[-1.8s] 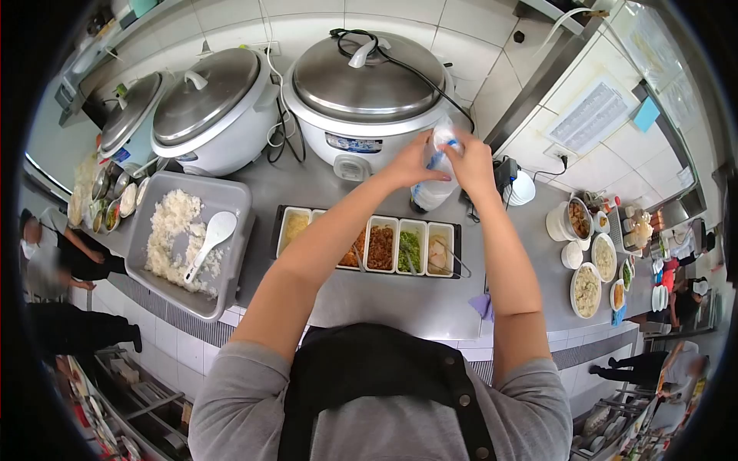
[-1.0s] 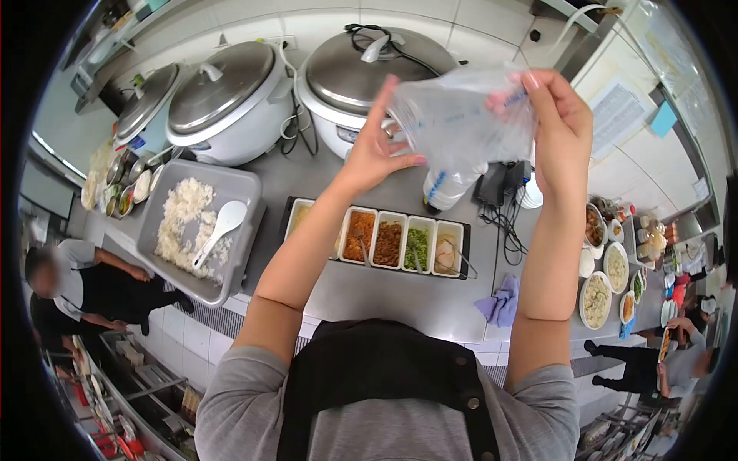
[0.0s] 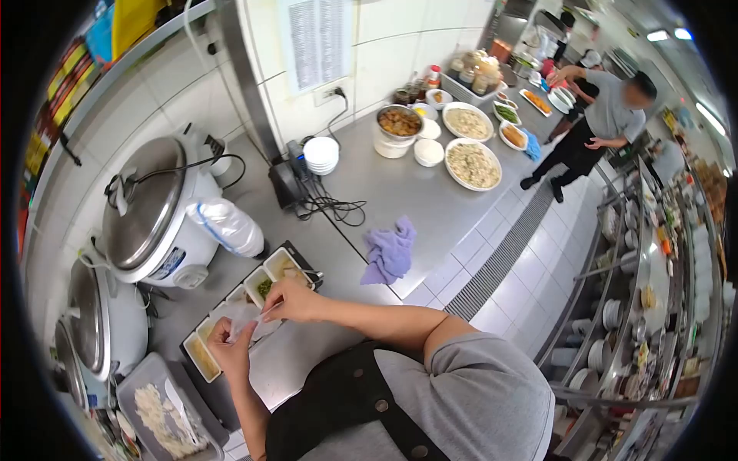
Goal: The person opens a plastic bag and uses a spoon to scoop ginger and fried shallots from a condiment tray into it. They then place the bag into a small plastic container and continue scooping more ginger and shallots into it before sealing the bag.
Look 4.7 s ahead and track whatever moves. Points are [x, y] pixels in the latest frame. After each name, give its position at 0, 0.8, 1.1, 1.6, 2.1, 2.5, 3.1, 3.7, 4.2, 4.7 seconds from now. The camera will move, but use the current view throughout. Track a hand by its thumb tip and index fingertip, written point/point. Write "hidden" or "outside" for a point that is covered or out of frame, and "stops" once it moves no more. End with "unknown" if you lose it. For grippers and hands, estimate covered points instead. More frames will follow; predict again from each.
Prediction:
small clear plastic bag: [246, 322] [240, 307] [219, 302] [207, 322] [156, 390] [155, 380] [158, 375] [159, 373] [166, 356] [166, 357]
small metal tongs: [304, 272] [304, 272] [304, 272] [304, 272] [304, 272] [302, 273] [300, 274] [204, 352] [197, 348] [206, 357]
left hand: [251, 322]/[240, 334] [228, 324]/[217, 301] [214, 307]/[209, 297] [194, 335]/[189, 321] [168, 407]/[152, 397] [170, 391]/[154, 389] [172, 389]/[156, 383] [173, 384]/[158, 381] [176, 366]/[162, 365] [176, 367]/[163, 367]
right hand: [265, 318]/[265, 312] [261, 297]/[264, 288] [238, 317]/[236, 309] [234, 329]/[218, 324] [214, 345]/[203, 341] [185, 335]/[180, 331] [304, 283]/[298, 265] [201, 354]/[195, 334] [195, 352]/[193, 334] [203, 363]/[202, 343]

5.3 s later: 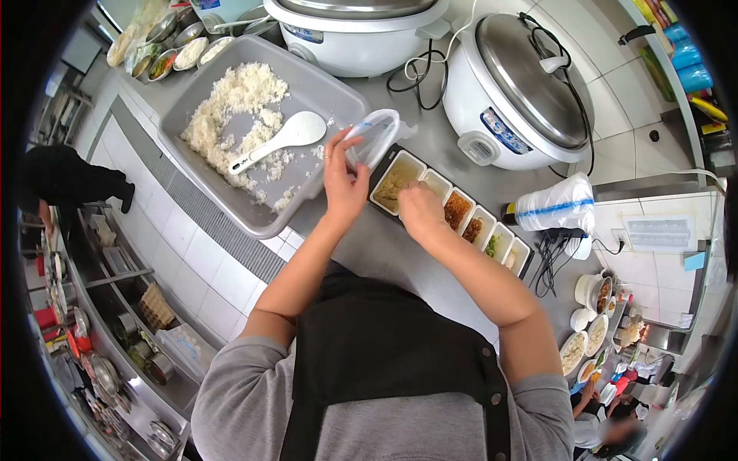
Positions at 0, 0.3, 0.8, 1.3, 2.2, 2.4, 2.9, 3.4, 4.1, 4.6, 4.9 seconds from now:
small clear plastic bag: [376, 136] [358, 133] [329, 144] [368, 140] [407, 161] [418, 174] [354, 193] [371, 233] stops
small metal tongs: [395, 194] [397, 190] [421, 188] [439, 183] [419, 179] [421, 176] [435, 178] [415, 184] [395, 191] [417, 193] [380, 232]
left hand: [360, 160]/[360, 134] [344, 161]/[338, 130] [322, 169]/[308, 138] [348, 165]/[344, 129] [403, 175]/[404, 131] [409, 190]/[423, 150] [351, 210]/[352, 169] [363, 245]/[365, 214] [362, 241]/[362, 210] [357, 238]/[359, 210] [350, 241]/[359, 212]
right hand: [410, 196]/[410, 196] [413, 196]/[414, 195] [430, 197]/[436, 184] [448, 195]/[456, 182] [430, 188]/[434, 173] [430, 183]/[431, 169] [452, 188]/[460, 174] [410, 184]/[411, 185] [409, 180]/[408, 179] [434, 197]/[434, 189] [392, 235]/[392, 225]

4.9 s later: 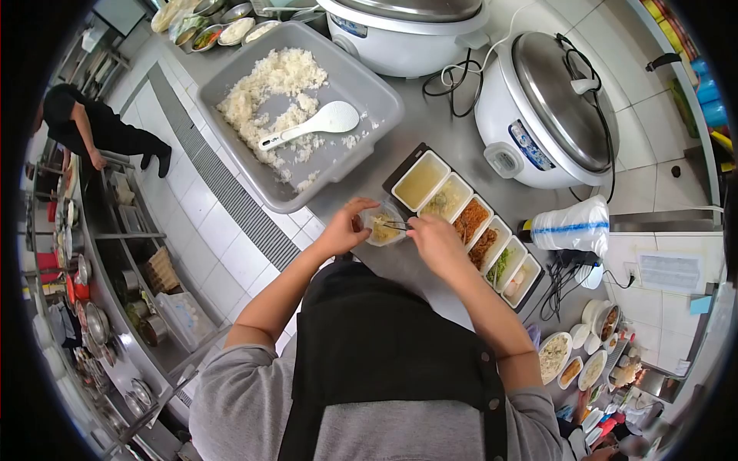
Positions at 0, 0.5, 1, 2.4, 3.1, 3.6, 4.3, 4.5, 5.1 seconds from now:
small metal tongs: [397, 225] [405, 208] [412, 193] [424, 196] [428, 180] [428, 191] [428, 209] [402, 235] [421, 181]
right hand: [408, 228]/[410, 219] [431, 226]/[436, 223] [427, 189]/[427, 190] [438, 175]/[438, 175] [447, 177]/[448, 178] [430, 182]/[430, 184] [444, 221]/[449, 215] [417, 241]/[422, 233] [438, 175]/[439, 168]

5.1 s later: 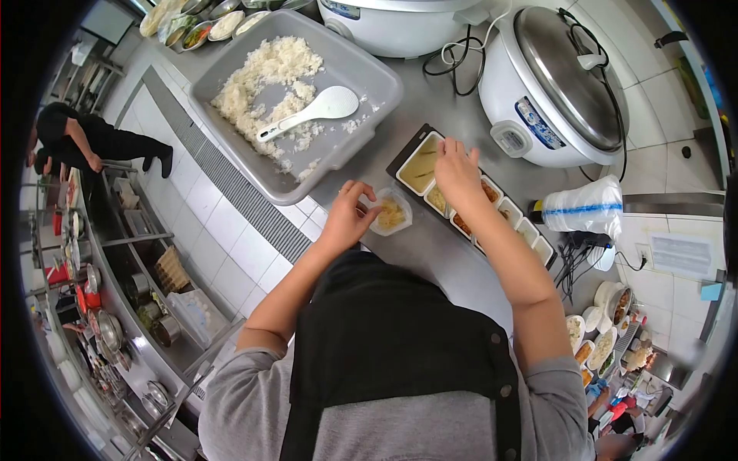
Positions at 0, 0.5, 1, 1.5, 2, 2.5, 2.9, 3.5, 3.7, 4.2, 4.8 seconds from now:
small clear plastic bag: [390, 213] [390, 216] [390, 218] [393, 224] [393, 227] [400, 225] [399, 223] [399, 217] [401, 216] [393, 216] [400, 222]
small metal tongs: [427, 164] [435, 156] [435, 156] [435, 156] [435, 156] [435, 156] [434, 156] [455, 191] [418, 229] [401, 210] [408, 227]
left hand: [380, 208]/[374, 194] [379, 199]/[380, 200] [378, 210]/[376, 198] [387, 205]/[386, 198] [383, 199]/[386, 200] [372, 210]/[370, 201] [376, 211]/[390, 209] [380, 213]/[396, 201] [381, 212]/[399, 198] [386, 217]/[405, 202] [395, 249]/[406, 207]
right hand: [443, 157]/[444, 149] [408, 216]/[405, 220] [418, 222]/[412, 222] [404, 231]/[408, 229] [421, 234]/[414, 235] [432, 234]/[435, 237] [456, 154]/[464, 142] [474, 203]/[477, 199] [446, 244]/[448, 236] [409, 218]/[412, 213] [435, 253]/[449, 238]

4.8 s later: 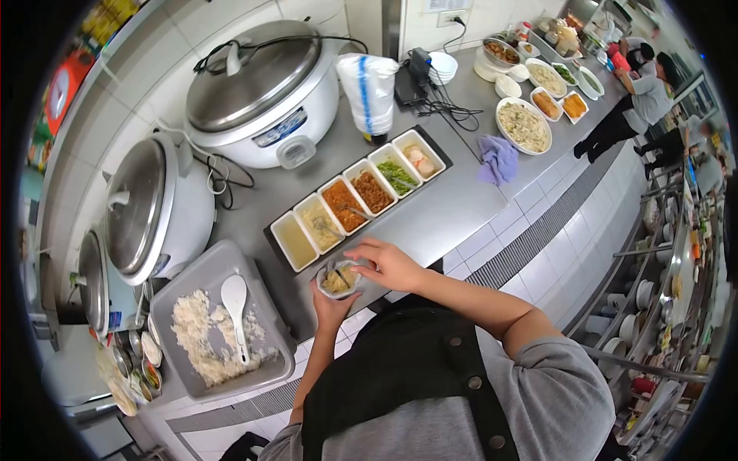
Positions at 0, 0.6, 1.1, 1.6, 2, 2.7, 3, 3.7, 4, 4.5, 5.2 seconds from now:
small clear plastic bag: [339, 279] [381, 263] [469, 203] [473, 145] [494, 125] [504, 95] [506, 96] [512, 98] [514, 101] [524, 35] [474, 48]
small metal tongs: [344, 274] [356, 265] [444, 210] [455, 159] [477, 136] [493, 97] [497, 96] [508, 95] [511, 97] [517, 28] [470, 40]
metal bowl of braised meat on a white tub: [500, 52] [500, 52] [500, 52] [499, 53] [490, 56] [479, 63] stops
left hand: [362, 290]/[327, 270] [389, 263]/[368, 261] [470, 213]/[451, 198] [472, 157]/[449, 140] [495, 133]/[473, 126] [506, 104]/[486, 94] [508, 104]/[487, 97] [514, 106]/[495, 99] [515, 110]/[496, 102] [522, 45]/[508, 34] [477, 57]/[464, 56]
right hand: [356, 268]/[347, 251] [531, 185]/[526, 178] [541, 80]/[541, 72] [515, 37]/[509, 51] [498, 39]/[494, 59] [494, 54]/[491, 53] [487, 52]/[486, 51] [482, 53]/[481, 51] [485, 51]/[484, 50] [515, 44]/[514, 42] [576, 95]/[575, 93]

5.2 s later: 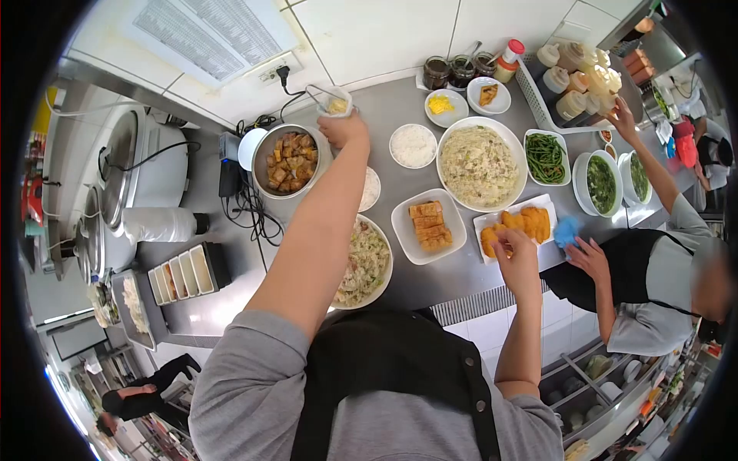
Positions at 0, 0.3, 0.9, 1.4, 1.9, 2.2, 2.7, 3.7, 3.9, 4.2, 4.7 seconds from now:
small white bowl of rice: [413, 145] [413, 145] [413, 145] [408, 146] [400, 180] stops
left hand: [355, 112]/[324, 115] [344, 108]/[320, 109] [380, 105]/[341, 116] [374, 210]/[351, 149] [371, 210]/[342, 153] [358, 244]/[334, 189] [288, 289]/[256, 254] [156, 311]/[143, 307] [165, 296]/[159, 289] [161, 288]/[155, 283] [162, 313]/[158, 309]
right hand: [493, 240]/[498, 233] [486, 249]/[491, 240] [463, 249]/[465, 237] [406, 167]/[398, 112] [393, 206]/[392, 154] [420, 111]/[423, 106] [443, 100]/[443, 96] [218, 283]/[222, 266] [191, 320]/[192, 307] [116, 240]/[116, 224] [115, 225]/[117, 219]

